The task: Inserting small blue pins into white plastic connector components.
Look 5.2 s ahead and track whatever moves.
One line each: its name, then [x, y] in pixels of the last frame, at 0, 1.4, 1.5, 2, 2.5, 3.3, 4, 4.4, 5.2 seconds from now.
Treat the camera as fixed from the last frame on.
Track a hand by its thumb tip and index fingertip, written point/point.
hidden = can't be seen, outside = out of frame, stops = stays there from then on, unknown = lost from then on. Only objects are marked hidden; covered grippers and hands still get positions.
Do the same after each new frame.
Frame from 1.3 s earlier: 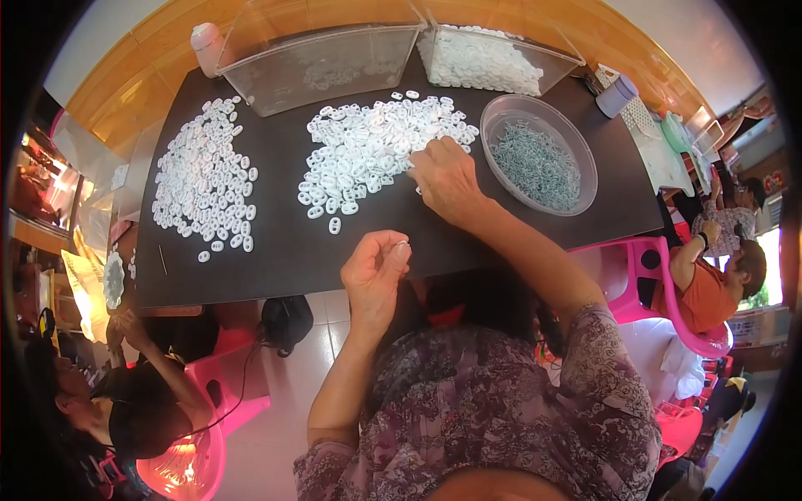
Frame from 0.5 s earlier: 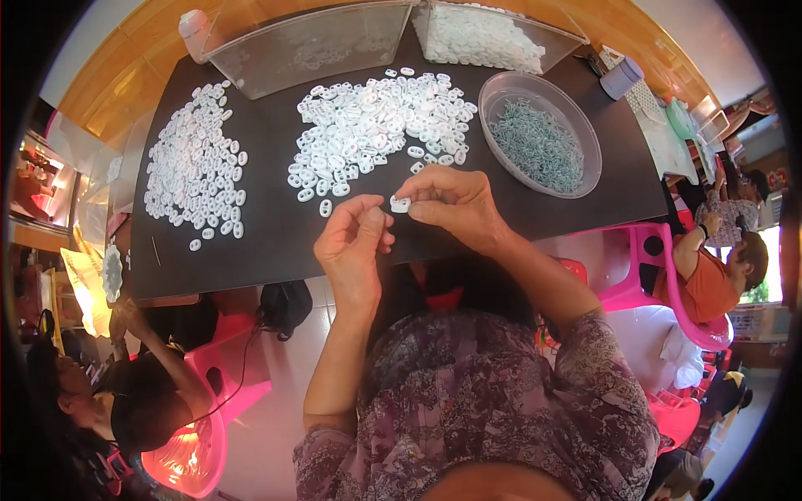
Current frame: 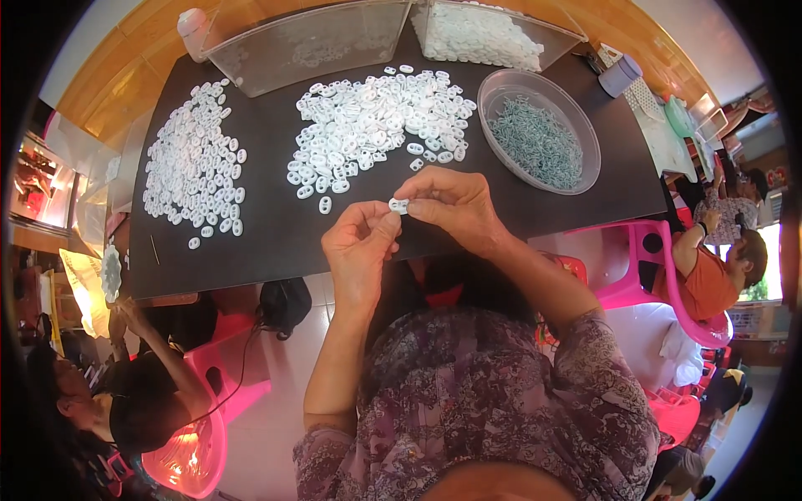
white oval connector cover: hidden hidden hidden hidden [442, 173] [440, 176] [408, 210] [405, 211] [408, 192]
left hand: [395, 213]/[392, 210] [401, 230]/[398, 216] [403, 230]/[401, 216] [403, 229]/[401, 217] [403, 228]/[400, 213] [404, 224]/[403, 214] [405, 228]/[397, 203] [400, 229]/[392, 204] [389, 219]/[384, 206]
right hand: [412, 210]/[402, 199] [455, 83]/[452, 76] [464, 133]/[457, 131] [461, 162]/[451, 162] [461, 174]/[451, 171] [446, 181]/[446, 171] [418, 207]/[415, 201] [415, 208]/[412, 204] [500, 147]/[499, 146]

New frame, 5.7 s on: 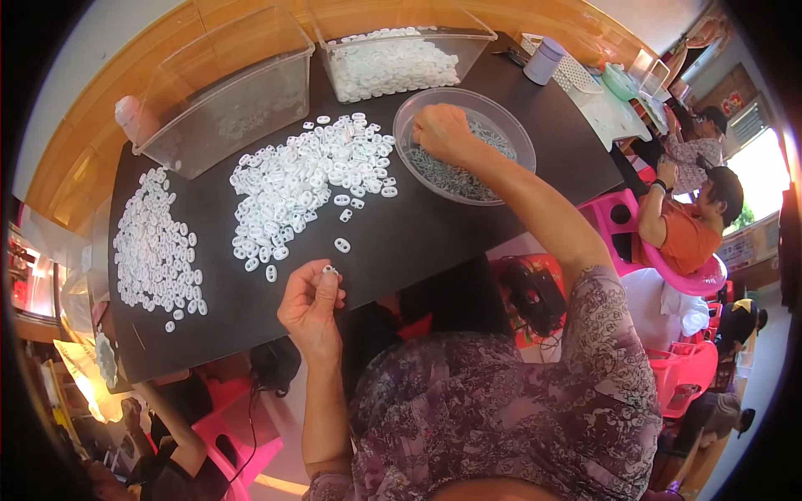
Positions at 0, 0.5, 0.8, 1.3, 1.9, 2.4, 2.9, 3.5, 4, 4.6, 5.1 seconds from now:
small blue pin: hidden hidden hidden hidden hidden [336, 211] [335, 211] [333, 212] [328, 220] [323, 238] [330, 220]
small blue pin: hidden hidden hidden hidden hidden [335, 213] hidden hidden hidden [319, 239] hidden
right hand: [418, 132]/[424, 131] [418, 127]/[426, 128] [421, 130]/[426, 135] [428, 137]/[424, 133] [347, 198]/[350, 196] [343, 197]/[350, 196] [339, 213]/[341, 209] [342, 212]/[346, 209] [339, 219]/[344, 214] [331, 236]/[329, 224] [334, 223]/[331, 209]

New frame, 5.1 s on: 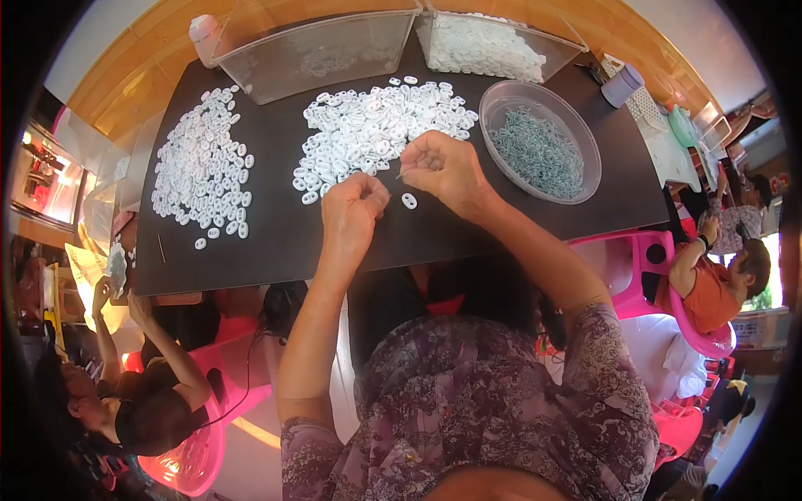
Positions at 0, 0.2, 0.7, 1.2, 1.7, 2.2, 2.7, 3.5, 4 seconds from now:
small blue pin: [402, 174] [402, 178] [396, 182] [390, 186] [392, 190] hidden hidden hidden [400, 213]
left hand: [382, 192]/[382, 195] [385, 190]/[380, 183] [382, 191]/[384, 181] [377, 190]/[378, 187] [385, 187]/[385, 195] [378, 185]/[376, 187] [367, 186]/[362, 174] [397, 217]/[398, 216] [390, 223]/[394, 219]
right hand: [405, 178]/[405, 164] [407, 179]/[408, 164] [399, 185]/[399, 171] [398, 190]/[395, 178] [405, 188]/[402, 178] [399, 184]/[400, 170] [417, 178]/[418, 167] [412, 201]/[413, 192] [413, 222]/[411, 208]

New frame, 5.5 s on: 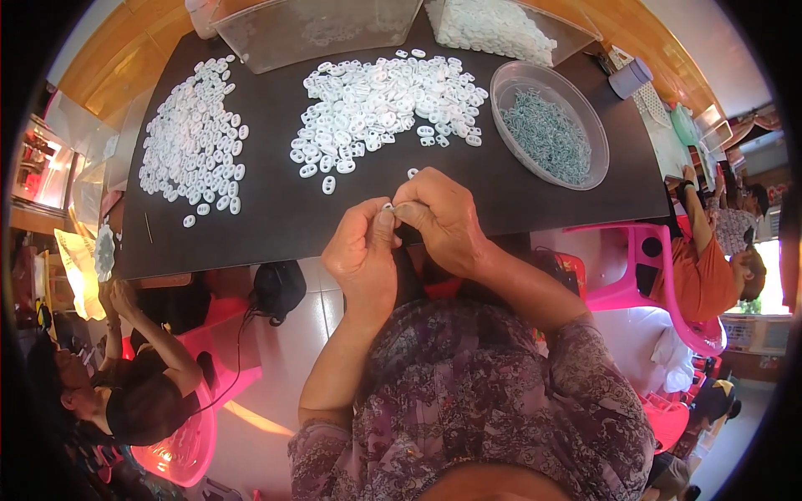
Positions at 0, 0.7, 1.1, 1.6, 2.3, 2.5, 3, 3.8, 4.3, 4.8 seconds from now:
white oval connector base: [387, 207] [381, 204] [376, 205] [363, 204] [388, 203] [398, 206] [396, 208] [388, 212] [390, 216] [387, 220]
white oval connector cover: [412, 173] [412, 173] [412, 173] [415, 175] [418, 183] [415, 187] [405, 191] [388, 203] [390, 209] [386, 211]
small blue pin: [393, 207] [387, 203] [383, 204] [373, 199] [398, 200] [406, 202] [402, 203] hidden hidden hidden
left hand: [389, 209]/[389, 203] [383, 207]/[385, 201] [373, 205]/[376, 199] [361, 205]/[363, 198] [388, 204]/[385, 192] [397, 208]/[394, 195] [397, 207]/[393, 200] [389, 211]/[379, 192] [385, 216]/[380, 199] [378, 218]/[374, 199]
right hand: [404, 205]/[407, 205] [400, 205]/[398, 204] [402, 201]/[400, 203] [428, 176]/[433, 173] [426, 185]/[425, 176] [424, 186]/[417, 180] [415, 188]/[406, 185] [405, 205]/[395, 197] [404, 208]/[397, 205] [399, 224]/[392, 205]

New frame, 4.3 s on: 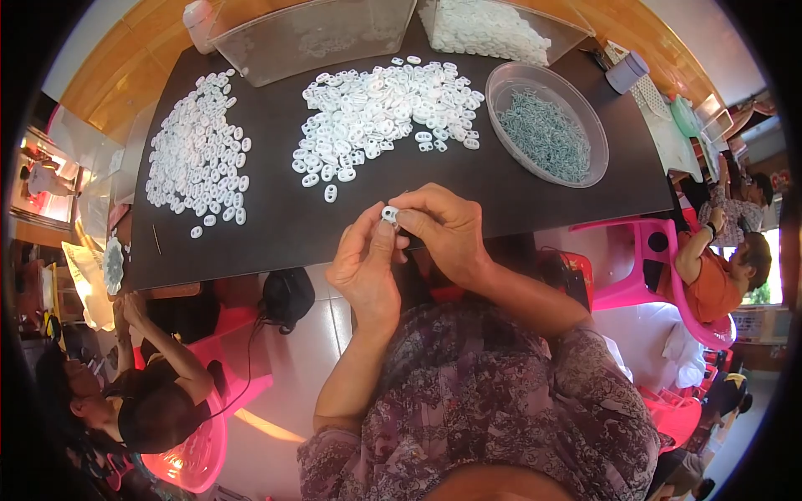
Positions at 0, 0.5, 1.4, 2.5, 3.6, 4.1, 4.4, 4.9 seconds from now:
white oval connector base: [390, 222] [387, 226] [388, 226] [380, 234] [387, 237] [405, 199] outside hidden
white oval connector cover: [390, 214] [385, 217] [387, 219] [380, 229] [387, 232] [406, 196] outside hidden
white oval connector piece: [331, 193] [331, 193] [331, 193] [331, 193] [331, 193] [331, 193] [331, 193] [352, 183]
left hand: [385, 222]/[380, 205] [378, 223]/[374, 205] [381, 229]/[376, 207] [369, 239]/[368, 220] [375, 242]/[379, 230] [391, 223]/[378, 194] [327, 203]/[323, 193] [338, 197]/[346, 180]
right hand: [403, 213]/[396, 211] [399, 229]/[391, 210] [399, 230]/[392, 208] [394, 236]/[386, 213] [389, 235]/[393, 221] [412, 207]/[408, 196] [517, 4]/outside [443, 70]/[440, 63]

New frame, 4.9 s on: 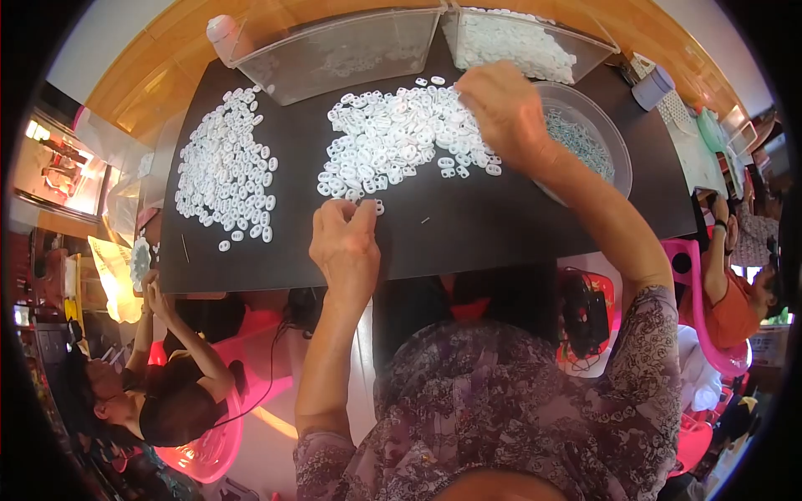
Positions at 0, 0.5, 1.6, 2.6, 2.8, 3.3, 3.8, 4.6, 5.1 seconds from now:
white oval connector piece: [377, 207] [381, 206] [383, 219] [385, 218] [384, 211] [399, 196] [409, 209] [402, 239] [390, 246]
white oval connector piece: hidden hidden hidden [391, 226] [388, 226] hidden hidden [391, 209] [391, 209]
left hand: [363, 219]/[372, 203] [375, 213]/[377, 204] [377, 237]/[382, 217] [381, 241]/[388, 221] [384, 237]/[385, 222] [383, 219]/[384, 217] [400, 220]/[400, 204] [395, 236]/[399, 235] [389, 246]/[390, 244]
right hand: [467, 96]/[465, 89] [423, 187]/[417, 182] [398, 205]/[395, 206] [398, 206]/[395, 205] [392, 204]/[390, 203] [409, 194]/[413, 191] [422, 211]/[425, 206] [414, 239]/[412, 237] [455, 205]/[451, 195]

